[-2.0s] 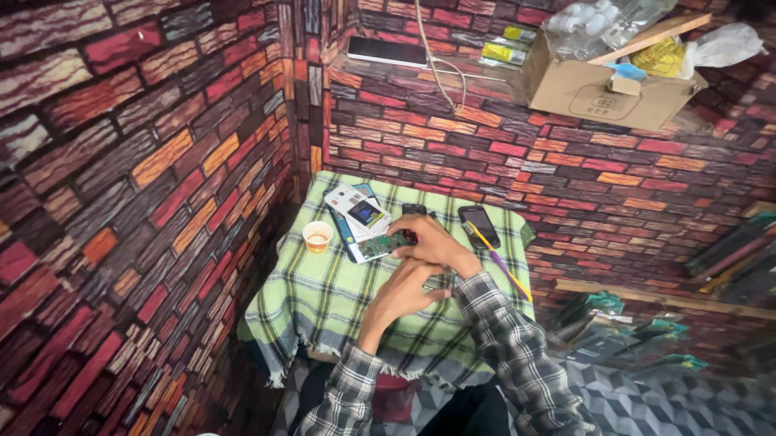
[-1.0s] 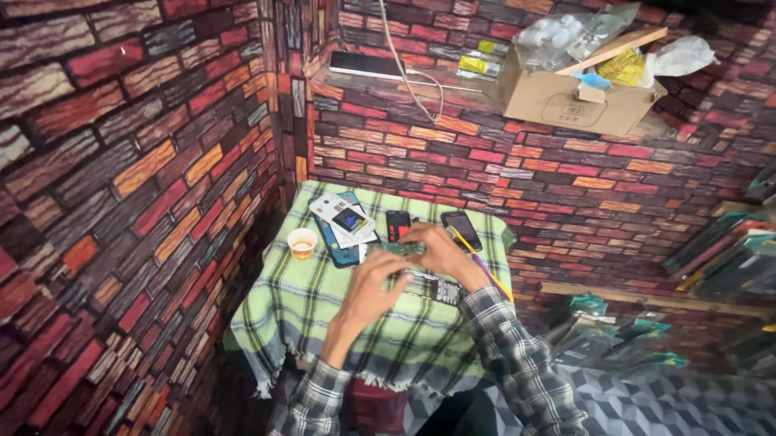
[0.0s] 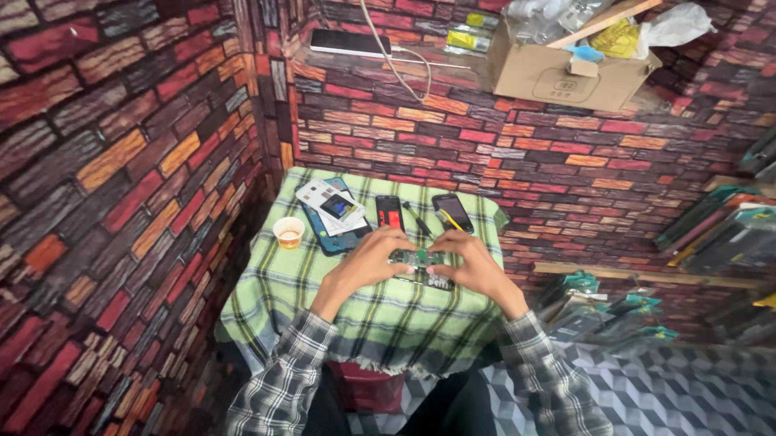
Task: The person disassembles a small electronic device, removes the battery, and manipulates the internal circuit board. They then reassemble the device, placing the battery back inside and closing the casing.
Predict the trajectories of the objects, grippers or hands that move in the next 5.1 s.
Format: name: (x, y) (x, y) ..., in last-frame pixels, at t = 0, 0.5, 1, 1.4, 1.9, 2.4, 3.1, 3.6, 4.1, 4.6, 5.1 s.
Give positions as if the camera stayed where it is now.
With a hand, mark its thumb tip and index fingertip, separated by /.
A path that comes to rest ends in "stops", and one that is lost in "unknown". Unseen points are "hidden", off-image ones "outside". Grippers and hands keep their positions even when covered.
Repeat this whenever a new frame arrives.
green circuit board: (418, 258) (429, 270) (428, 274) (426, 272) (426, 270) (432, 270) (429, 271) (424, 270) (424, 268) (432, 275) (432, 273)
left hand: (409, 273)/(412, 250) (416, 283)/(422, 261) (416, 288)/(421, 264) (416, 289)/(416, 250) (418, 281)/(421, 265) (418, 281)/(421, 267) (419, 282)/(420, 267) (416, 282)/(425, 260) (417, 285)/(422, 273) stops
right hand: (430, 273)/(429, 253) (435, 286)/(436, 266) (439, 289)/(440, 271) (437, 286)/(439, 274) (439, 284)/(437, 268) (448, 297)/(441, 282) (444, 295)/(438, 272) (431, 294)/(433, 275) (432, 285)/(434, 274) (427, 346)/(423, 332) (414, 340)/(415, 326)

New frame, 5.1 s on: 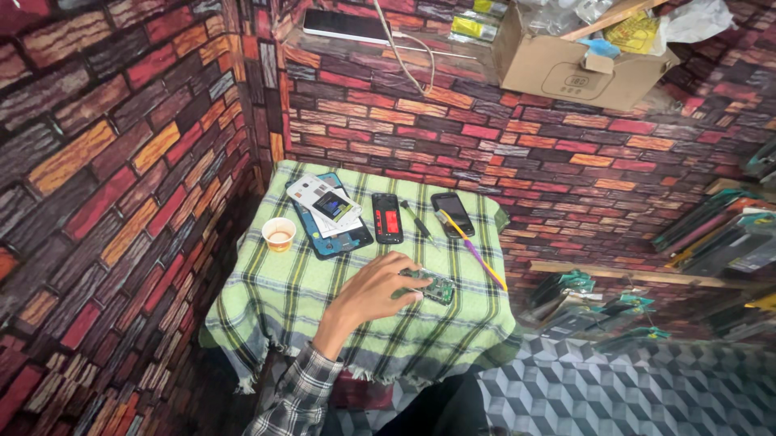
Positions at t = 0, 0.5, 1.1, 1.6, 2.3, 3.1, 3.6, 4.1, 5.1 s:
green circuit board: (435, 288) (428, 285) (420, 282) (429, 285) (428, 287) hidden hidden hidden hidden
keypad phone body: (432, 288) hidden hidden (429, 291) (413, 287) (413, 287) (408, 287) (407, 284) (424, 283)
black phone back casing with red inside: (387, 218) (387, 218) (386, 216) (395, 210) (472, 252) (422, 277) stops
left hand: (419, 299)/(427, 285) (421, 299)/(420, 287) (420, 305)/(423, 292) (422, 304)/(427, 291) (400, 262)/(406, 244) (390, 249)/(398, 244) (395, 261)/(399, 252) (399, 272)/(399, 259) (410, 292)/(403, 263)
right hand: (419, 371)/(420, 355) (402, 263)/(411, 258) (378, 233)/(396, 224) (397, 221)/(400, 208) (493, 247)/(466, 242) (419, 293)/(419, 265) (414, 298)/(412, 270) (415, 298)/(409, 271) (437, 299)/(436, 276)

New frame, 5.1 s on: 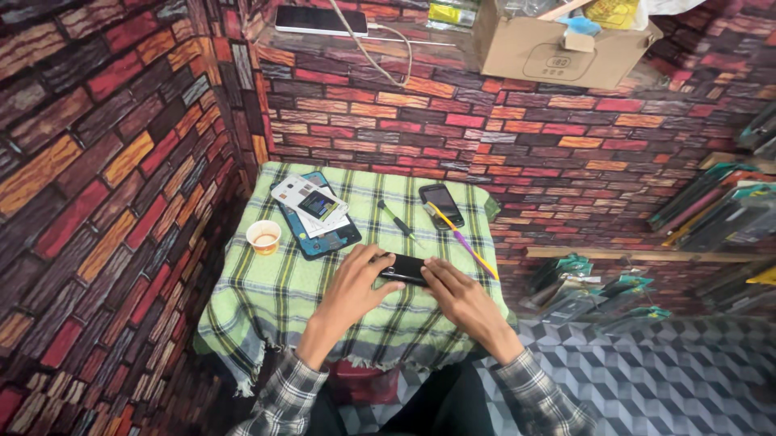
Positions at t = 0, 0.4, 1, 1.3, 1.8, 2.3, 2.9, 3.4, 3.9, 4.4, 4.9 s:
keypad phone body: (405, 277) (418, 261) (422, 253) (419, 254) (410, 252) (407, 251) (393, 241) (430, 240) (438, 248) (425, 261) (427, 261)
black phone back casing with red inside: (406, 268) (415, 255) (415, 250) (411, 247) hidden hidden hidden hidden hidden hidden hidden
left hand: (399, 286)/(391, 258) (400, 262)/(404, 247) (405, 258)/(400, 242) (397, 255)/(395, 246) (391, 245)/(387, 242) (393, 246)/(388, 233) (389, 234)/(383, 219) (409, 243)/(408, 231) (409, 260)/(407, 248) stops
right hand: (427, 292)/(425, 269) (433, 266)/(427, 250) (438, 259)/(434, 248) (436, 255)/(427, 242) (435, 236)/(431, 238) (418, 241)/(414, 239) (405, 248)/(400, 232) (424, 240)/(428, 227) (425, 245)/(424, 239) (429, 257)/(426, 251) (429, 256)/(425, 252)

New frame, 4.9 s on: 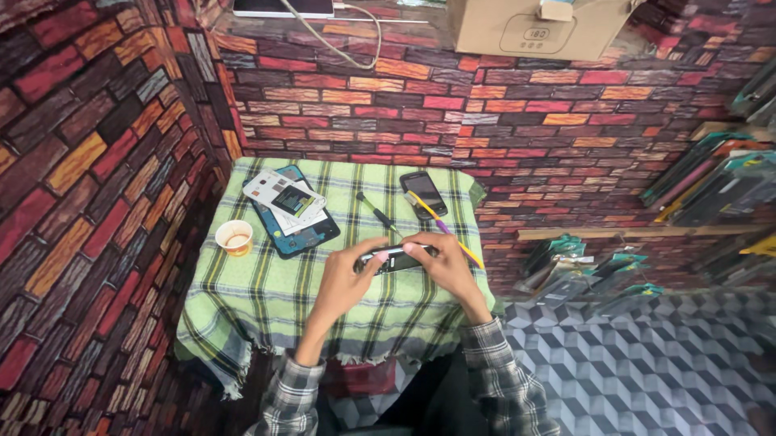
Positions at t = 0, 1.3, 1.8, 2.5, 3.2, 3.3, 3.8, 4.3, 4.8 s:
keypad phone body: (395, 258) (399, 247) (403, 240) (426, 239) (415, 259) (415, 259) (417, 256) (405, 244) (394, 247)
black phone back casing with red inside: hidden hidden hidden (429, 241) (416, 254) (416, 254) (417, 252) (406, 238) (392, 240)
left hand: (383, 257)/(382, 243) (378, 255)/(380, 238) (381, 242)/(382, 224) (399, 253)/(405, 232) (410, 273)/(405, 244) (409, 276)/(405, 243) (404, 271)/(405, 243) (393, 250)/(392, 235) (391, 246)/(390, 236)
right hand: (407, 248)/(403, 244) (405, 242)/(406, 237) (403, 252)/(406, 244) (403, 254)/(404, 227) (410, 264)/(407, 246) (409, 263)/(407, 244) (407, 263)/(408, 243) (408, 243)/(406, 232) (410, 243)/(404, 241)

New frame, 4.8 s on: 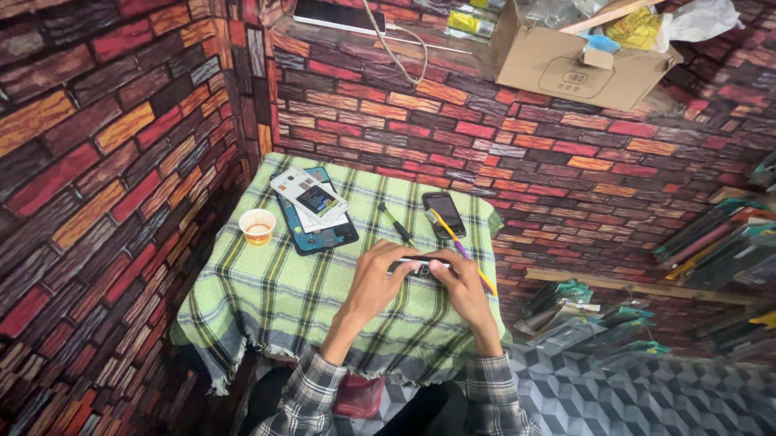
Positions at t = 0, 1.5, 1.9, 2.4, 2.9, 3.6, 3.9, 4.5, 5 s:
keypad phone body: (418, 265) (413, 264) (411, 266) (413, 272) (413, 263) (427, 263) (421, 263) (401, 252) (428, 266)
left hand: (418, 263)/(418, 253) (411, 263)/(407, 251) (407, 261)/(404, 253) (410, 260)/(407, 257) (412, 259)/(409, 251) (414, 265)/(421, 240) (407, 256)/(413, 247) (391, 250)/(395, 243) (418, 281)/(413, 266)
right hand: (433, 264)/(426, 262) (435, 257)/(424, 245) (434, 257)/(420, 257) (447, 253)/(426, 255) (445, 260)/(432, 267) (433, 277)/(438, 256) (426, 291)/(434, 260) (411, 283)/(421, 273) (461, 263)/(452, 252)

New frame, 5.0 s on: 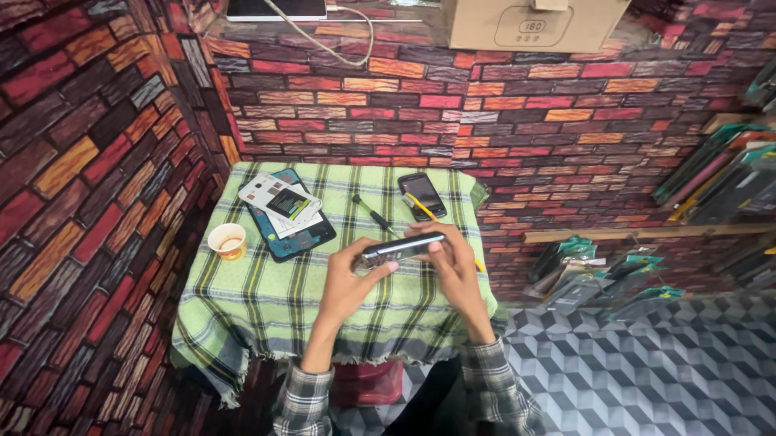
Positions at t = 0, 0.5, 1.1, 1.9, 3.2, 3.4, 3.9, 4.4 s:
black phone back casing with red inside: (401, 243) (400, 251) hidden hidden hidden hidden (393, 254) (392, 256)
left hand: (395, 266)/(387, 252) (395, 267)/(390, 253) (375, 252)/(386, 242) (384, 253)/(380, 222) (390, 258)/(378, 233) (386, 256)/(376, 233) (386, 262)/(376, 252) (387, 260)/(382, 246)
right hand: (433, 242)/(423, 232) (432, 251)/(421, 244) (439, 235)/(425, 234) (439, 227)/(425, 235) (408, 245)/(408, 226) (407, 251)/(405, 229) (401, 263)/(401, 239) (403, 261)/(402, 243)

